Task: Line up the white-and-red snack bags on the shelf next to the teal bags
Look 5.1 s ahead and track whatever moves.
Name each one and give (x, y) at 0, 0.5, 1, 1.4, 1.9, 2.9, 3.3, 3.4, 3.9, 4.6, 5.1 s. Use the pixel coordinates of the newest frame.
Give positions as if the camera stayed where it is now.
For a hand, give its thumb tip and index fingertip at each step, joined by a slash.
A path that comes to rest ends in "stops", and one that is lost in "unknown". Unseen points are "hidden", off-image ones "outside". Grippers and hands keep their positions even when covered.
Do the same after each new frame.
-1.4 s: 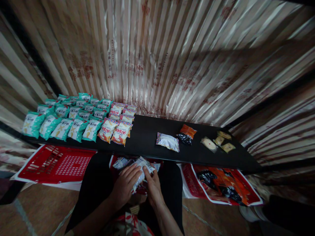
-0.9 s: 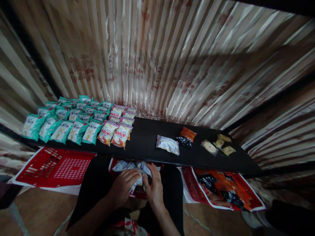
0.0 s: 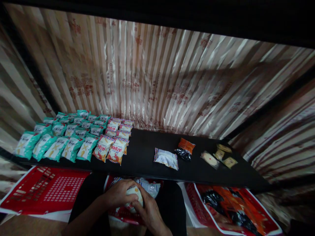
white-and-red snack bag: (134, 196) (138, 187) (140, 176) (141, 169) (139, 159) (143, 143) (143, 135) (144, 134) (142, 129) (139, 127) (138, 127)
left hand: (134, 197)/(137, 190) (133, 186)/(137, 177) (136, 168)/(136, 170) (138, 170)/(138, 167) (137, 164)/(136, 160) (138, 147)/(138, 143) (139, 144)/(138, 138) (140, 144)/(139, 138) (141, 142)/(140, 137) stops
right hand: (135, 201)/(134, 183) (139, 189)/(137, 180) (142, 174)/(140, 171) (143, 168)/(141, 167) (144, 159)/(141, 159) (144, 147)/(145, 144) (144, 140)/(144, 138) (144, 139)/(144, 137) (143, 134)/(143, 133) (141, 131)/(142, 129) (141, 131)/(143, 128)

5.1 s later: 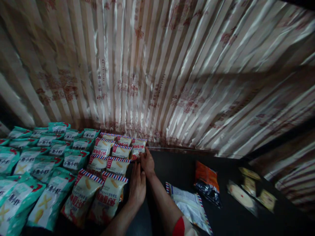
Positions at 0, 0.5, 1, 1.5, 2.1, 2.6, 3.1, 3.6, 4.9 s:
left hand: (142, 172)/(139, 164) (144, 191)/(143, 179) outside outside outside outside unknown
right hand: (142, 153)/(145, 148) (147, 165)/(148, 159) (150, 213)/(145, 200) outside outside outside outside outside unknown

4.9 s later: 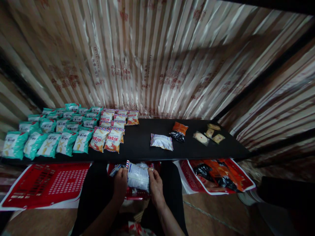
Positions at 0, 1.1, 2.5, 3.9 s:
white-and-red snack bag: (138, 176) (138, 173) (145, 173) (139, 175)
left hand: (125, 169)/(127, 174) (124, 163)/(126, 168) (130, 163)/(130, 167) (131, 158)/(133, 159)

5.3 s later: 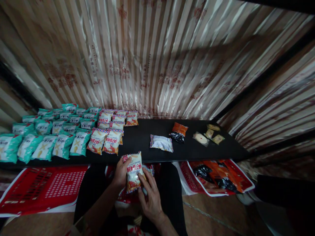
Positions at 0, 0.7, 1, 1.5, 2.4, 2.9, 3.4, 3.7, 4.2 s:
white-and-red snack bag: (133, 172) (135, 170) (137, 168) (140, 159) (138, 151) (139, 143) (140, 131) (137, 128) (135, 123)
left hand: (132, 158)/(130, 158) (135, 156)/(134, 155) (137, 154)/(136, 154) (138, 154)/(138, 152) (135, 154)/(134, 149) (134, 146)/(133, 142) (134, 139)/(132, 131) (134, 138)/(132, 130) (133, 135)/(132, 128)
right hand: (142, 188)/(139, 174) (145, 170)/(142, 163) (144, 166)/(141, 161) (146, 157)/(144, 155) (143, 150)/(141, 149) (141, 145)/(140, 145) unknown

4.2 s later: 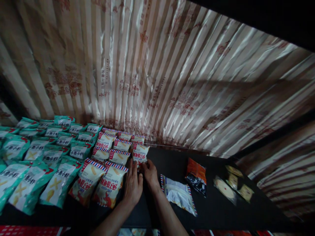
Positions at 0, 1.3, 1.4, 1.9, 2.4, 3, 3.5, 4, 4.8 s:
left hand: (138, 175)/(136, 162) (137, 177)/(138, 162) (136, 177)/(138, 162) (137, 180)/(139, 165) (141, 214)/(146, 196) outside outside outside outside
right hand: (143, 162)/(142, 162) (141, 162)/(143, 155) (141, 163)/(144, 156) (146, 174)/(147, 167) (148, 206)/(147, 195) outside unknown

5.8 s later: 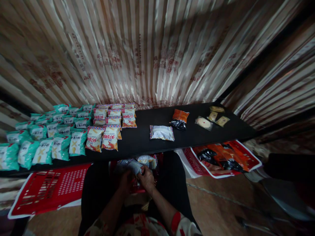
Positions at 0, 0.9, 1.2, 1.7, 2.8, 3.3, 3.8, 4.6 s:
white-and-red snack bag: (135, 168) (134, 170) (134, 172) (134, 173) (139, 182) (141, 183) stops
left hand: (130, 172)/(131, 171) (134, 175)/(133, 172) (135, 171)/(132, 167) (134, 175)/(130, 168) (138, 185)/(136, 172) (138, 185)/(135, 170) (139, 183)/(134, 169) (137, 184)/(140, 176)
right hand: (141, 174)/(141, 170) (138, 180)/(138, 171) (137, 182)/(136, 172) (144, 174)/(141, 173) (142, 175)/(138, 175) (144, 174)/(141, 176) (146, 174)/(147, 179) (145, 174)/(148, 180)

